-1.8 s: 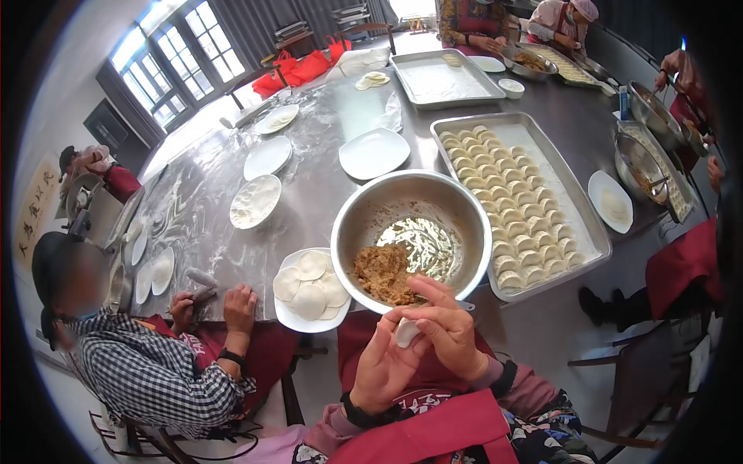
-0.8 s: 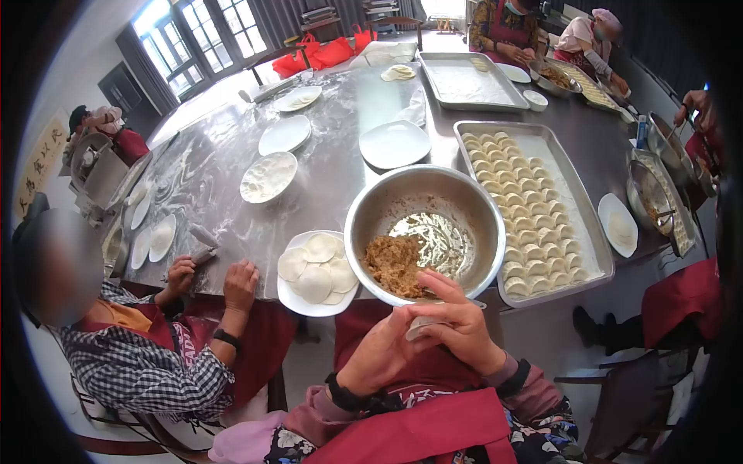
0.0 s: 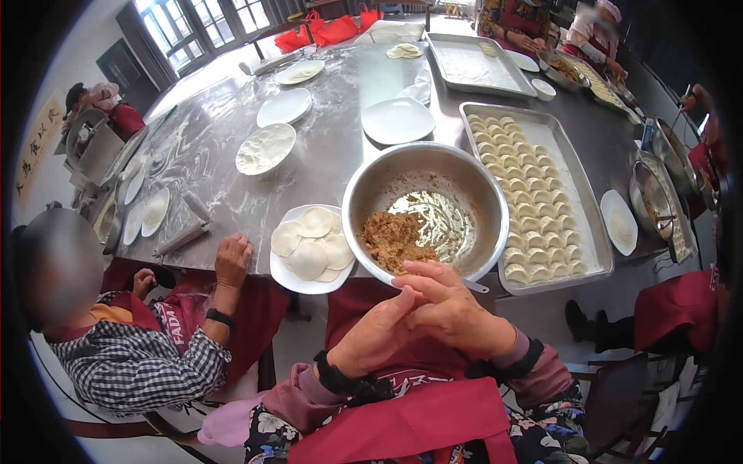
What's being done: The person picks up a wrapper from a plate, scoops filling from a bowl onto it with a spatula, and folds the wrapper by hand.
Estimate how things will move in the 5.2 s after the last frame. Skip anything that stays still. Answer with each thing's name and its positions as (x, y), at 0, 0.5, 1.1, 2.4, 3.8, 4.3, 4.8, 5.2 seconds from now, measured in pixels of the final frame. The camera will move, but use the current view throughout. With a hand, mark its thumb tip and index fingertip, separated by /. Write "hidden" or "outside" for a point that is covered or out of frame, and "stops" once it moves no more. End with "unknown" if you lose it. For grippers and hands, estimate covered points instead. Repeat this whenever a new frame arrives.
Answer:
folded white dumpling: (423, 317) (422, 321) (441, 301) (522, 271) hidden hidden (536, 144) hidden
left hand: (407, 289)/(442, 293) (404, 285)/(445, 295) (407, 269)/(451, 268) (438, 262)/(475, 247) unknown
right hand: (417, 325)/(417, 322) (427, 319)/(426, 315) (451, 292)/(442, 282) (524, 273)/(531, 247) unknown

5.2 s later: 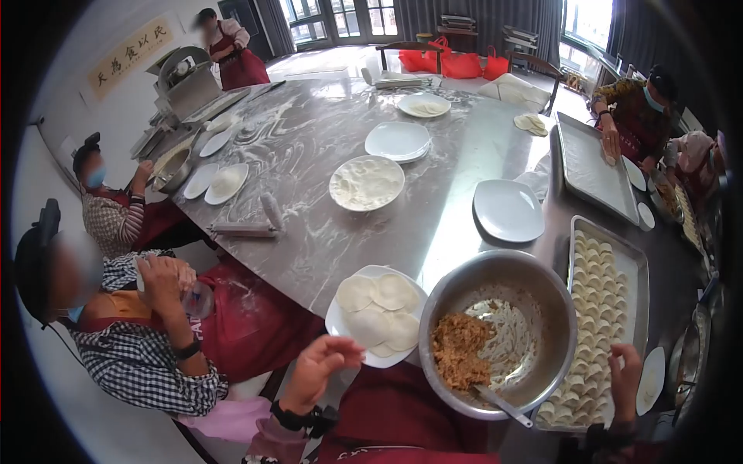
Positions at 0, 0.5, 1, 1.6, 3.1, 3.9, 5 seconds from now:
round dumpling wrapper: hidden (361, 293) (345, 301) (379, 358) (399, 378) (385, 375) (396, 375)
flat metal spatula: (502, 405) (502, 405) (490, 409) (520, 381) (500, 402) (495, 397) (498, 367)
left hand: (347, 356)/(354, 341) (351, 285)/(346, 277) (325, 297)/(335, 287) (365, 355)/(377, 339) (370, 373)/(396, 355) (354, 369)/(382, 354) (369, 371)/(394, 354)
right hand: (612, 361)/(616, 350) (533, 444)/(547, 430) (500, 421)/(505, 415) (530, 391)/(530, 386) (525, 408)/(522, 403) (511, 400)/(510, 395) (525, 369)/(519, 366)

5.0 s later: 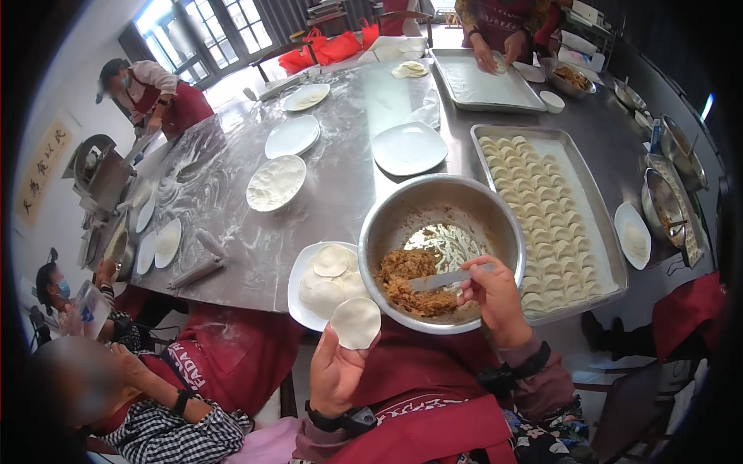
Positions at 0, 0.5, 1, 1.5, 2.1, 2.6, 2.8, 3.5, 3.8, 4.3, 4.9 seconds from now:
round dumpling wrapper: (355, 322) (410, 300) (377, 306) (390, 317) (383, 314) (390, 323) (405, 326) (414, 334) (415, 342) (405, 334) (409, 335)
flat metal spatula: (448, 278) (451, 312) (412, 314) (421, 324) (451, 295) (454, 319) (442, 328) stops
left hand: (327, 327)/(345, 305) (364, 297)/(403, 277) (331, 304)/(375, 284) (344, 310)/(387, 293) (339, 310)/(376, 292) (338, 320)/(383, 302) (352, 322)/(401, 305) (406, 349)/(412, 318) (419, 353)/(417, 326) (404, 353)/(397, 317) (411, 350)/(400, 321)
right hand: (473, 267)/(465, 267) (482, 326)/(473, 315) (468, 329)/(460, 321) (472, 313)/(461, 307) (503, 287)/(492, 284) (467, 334)/(461, 320) (456, 347)/(451, 330) (426, 342)/(431, 336) (430, 338)/(436, 330) (425, 343)/(427, 331) (427, 343)/(435, 334)

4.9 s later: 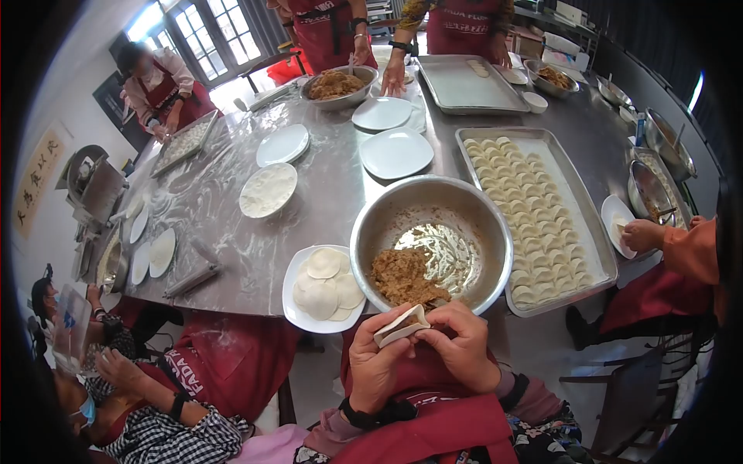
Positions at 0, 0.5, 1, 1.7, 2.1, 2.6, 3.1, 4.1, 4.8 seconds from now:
round dumpling wrapper: (402, 326) (402, 330) (402, 340) (402, 347) (401, 348) (397, 339) (406, 344) (407, 341) (413, 343)
left hand: (404, 341)/(392, 313) (407, 345)/(396, 318) (408, 346)/(406, 321) (411, 353)/(409, 328) (408, 354)/(412, 332) (403, 349)/(399, 321) (413, 354)/(413, 325) stops
right hand: (420, 334)/(427, 324) (423, 330)/(428, 321) (427, 334)/(426, 326) (421, 342)/(425, 332) stops

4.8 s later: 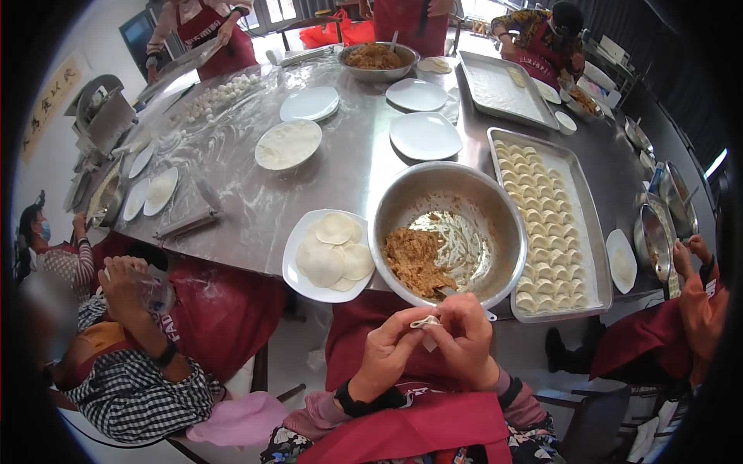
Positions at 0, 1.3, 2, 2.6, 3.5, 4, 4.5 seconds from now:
round dumpling wrapper: (425, 326) (418, 335) (431, 350) (428, 328) (449, 319) (448, 319) (435, 317)
left hand: (421, 332)/(428, 309) (419, 337)/(424, 305) (426, 339)/(429, 313) (434, 339)/(431, 313) (416, 306)/(450, 297) (410, 303)/(447, 297) (400, 298)/(441, 294)
right hand: (429, 323)/(436, 317) (420, 325)/(425, 320) (426, 336)/(419, 325) (434, 330)/(432, 319) (458, 311)/(451, 297) (462, 317)/(456, 292) (446, 317)/(443, 294)

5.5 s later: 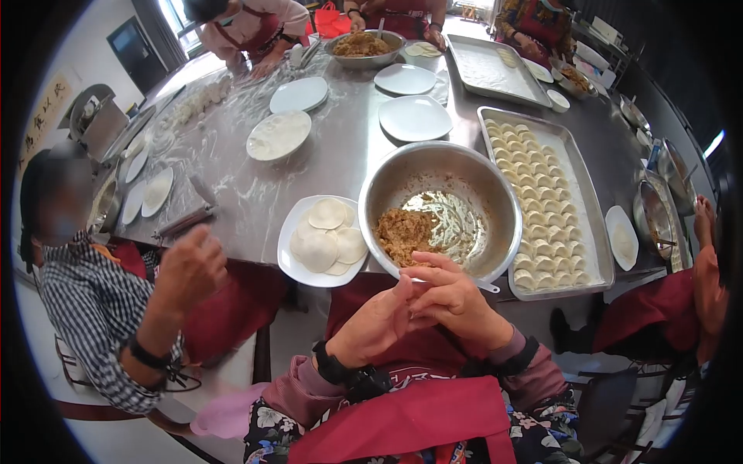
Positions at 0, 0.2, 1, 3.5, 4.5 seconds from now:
round dumpling wrapper: hidden hidden (436, 307) hidden (545, 144)
right hand: (419, 315)/(417, 308) (416, 323)/(416, 317) (442, 302)/(436, 294) unknown

